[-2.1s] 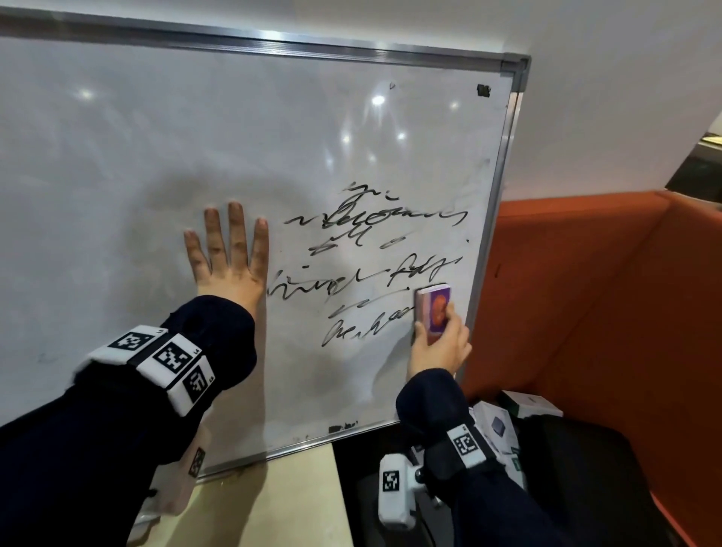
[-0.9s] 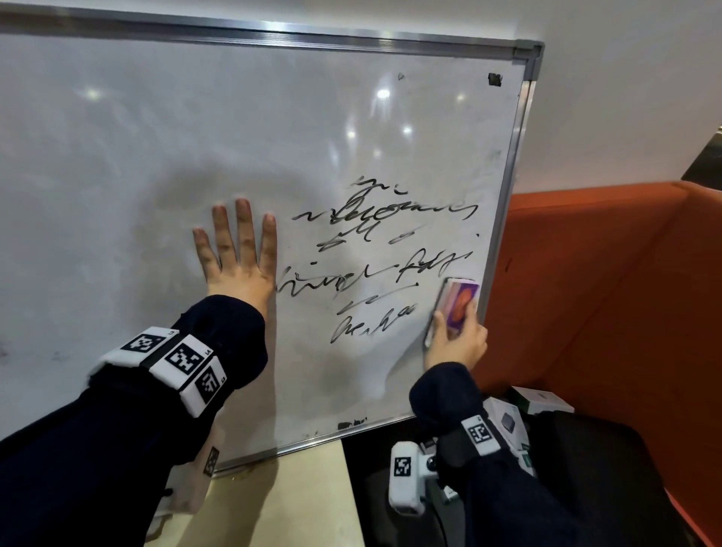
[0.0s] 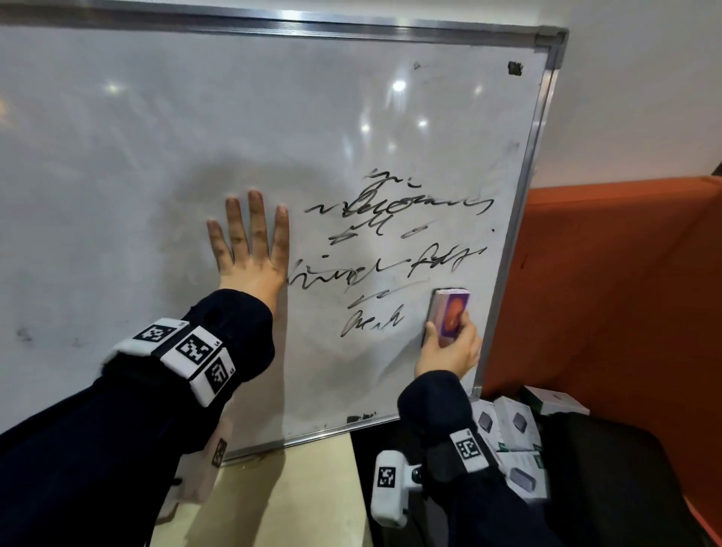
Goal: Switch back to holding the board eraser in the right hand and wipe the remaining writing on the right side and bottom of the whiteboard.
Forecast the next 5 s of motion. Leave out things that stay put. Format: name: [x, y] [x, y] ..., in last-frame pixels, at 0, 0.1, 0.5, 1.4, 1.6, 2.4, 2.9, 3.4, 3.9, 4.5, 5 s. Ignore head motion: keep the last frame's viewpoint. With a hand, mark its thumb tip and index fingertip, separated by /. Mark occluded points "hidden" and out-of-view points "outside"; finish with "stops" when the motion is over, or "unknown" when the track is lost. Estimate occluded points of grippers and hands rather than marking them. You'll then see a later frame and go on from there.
purple and orange board eraser: [449, 315] [399, 322] [427, 300] [401, 294] [380, 346] [361, 305] [345, 311] [324, 318] [340, 335] [357, 295] [346, 277]
left hand: [253, 276]/[277, 200] [252, 276]/[279, 201] [249, 285]/[277, 201] [245, 282]/[275, 203] [248, 289]/[274, 204] [248, 291]/[273, 202] [253, 285]/[276, 204] [253, 300]/[273, 205] [262, 307]/[275, 207] [252, 307]/[277, 213] [233, 321]/[215, 196]
right hand: [420, 327]/[447, 315] [391, 344]/[413, 323] [409, 314]/[436, 300] [378, 318]/[404, 300] [373, 359]/[397, 340] [348, 336]/[372, 315] [343, 336]/[360, 305] [329, 351]/[344, 319] [330, 358]/[355, 329] [340, 313]/[371, 290] [331, 298]/[359, 261]

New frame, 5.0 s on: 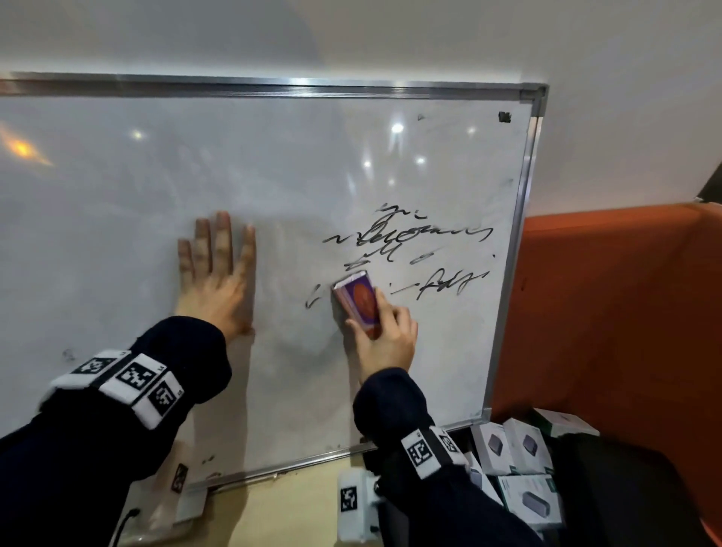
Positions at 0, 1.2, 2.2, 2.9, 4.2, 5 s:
purple and orange board eraser: [359, 300] [318, 293] [351, 246] [311, 270] [428, 288] [475, 298]
left hand: [256, 342]/[245, 229] [255, 337]/[247, 220] [262, 302]/[268, 185] [259, 300]/[266, 183] [270, 304]/[266, 188] [360, 298]/[322, 183]
right hand: [345, 320]/[371, 286] [346, 291]/[336, 267] [357, 268]/[366, 231] [309, 296]/[326, 265] [406, 308]/[431, 293] [448, 304]/[475, 296]

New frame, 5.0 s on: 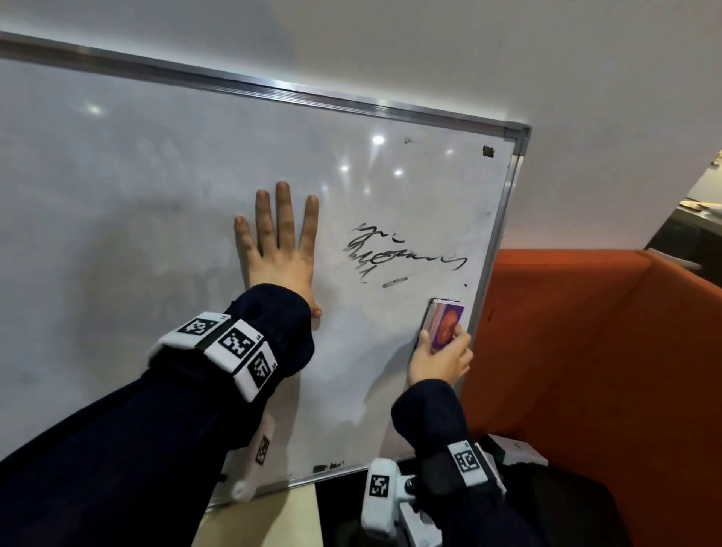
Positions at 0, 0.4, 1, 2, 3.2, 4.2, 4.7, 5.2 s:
purple and orange board eraser: [444, 326] [443, 324] [438, 274] [424, 253] [408, 297] [383, 283] [366, 280] [367, 287]
left hand: [328, 319]/[299, 195] [326, 318]/[299, 196] [328, 316]/[299, 197] [328, 317]/[302, 198] [326, 313]/[300, 201] [325, 311]/[297, 203] [323, 319]/[276, 211] [320, 322]/[283, 213]
right hand: [417, 331]/[445, 324] [426, 318]/[451, 320] [415, 289]/[444, 279] [400, 275]/[430, 260] [404, 307]/[426, 285] [393, 291]/[410, 267] [372, 296]/[383, 270] [392, 296]/[403, 270]

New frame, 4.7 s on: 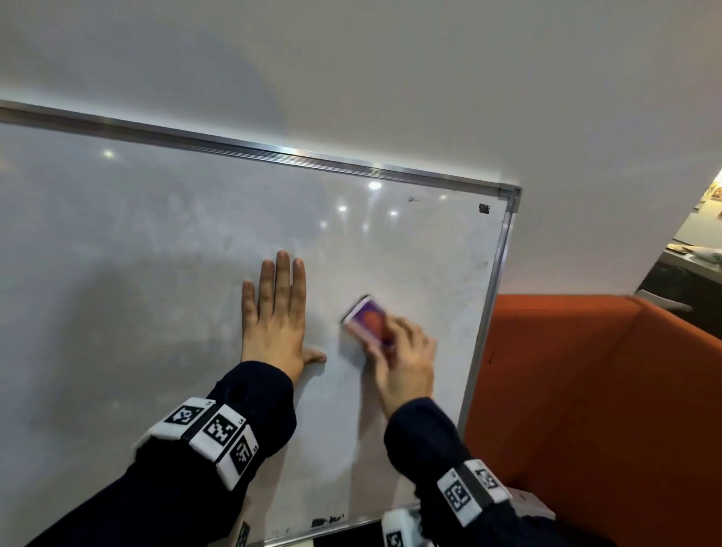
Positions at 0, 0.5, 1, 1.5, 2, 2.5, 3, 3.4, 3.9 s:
purple and orange board eraser: [370, 324] [370, 331] [467, 284] [466, 271] [228, 263] [71, 438] outside outside outside
left hand: [327, 362]/[288, 259] [324, 365]/[294, 261] [332, 354]/[293, 259] [296, 362]/[295, 261] [53, 423]/[31, 303] outside outside outside outside
right hand: [375, 340]/[386, 315] [395, 340]/[405, 314] [453, 301]/[478, 284] [458, 283]/[485, 268] [239, 298]/[245, 256] [82, 479]/[84, 438] outside outside outside

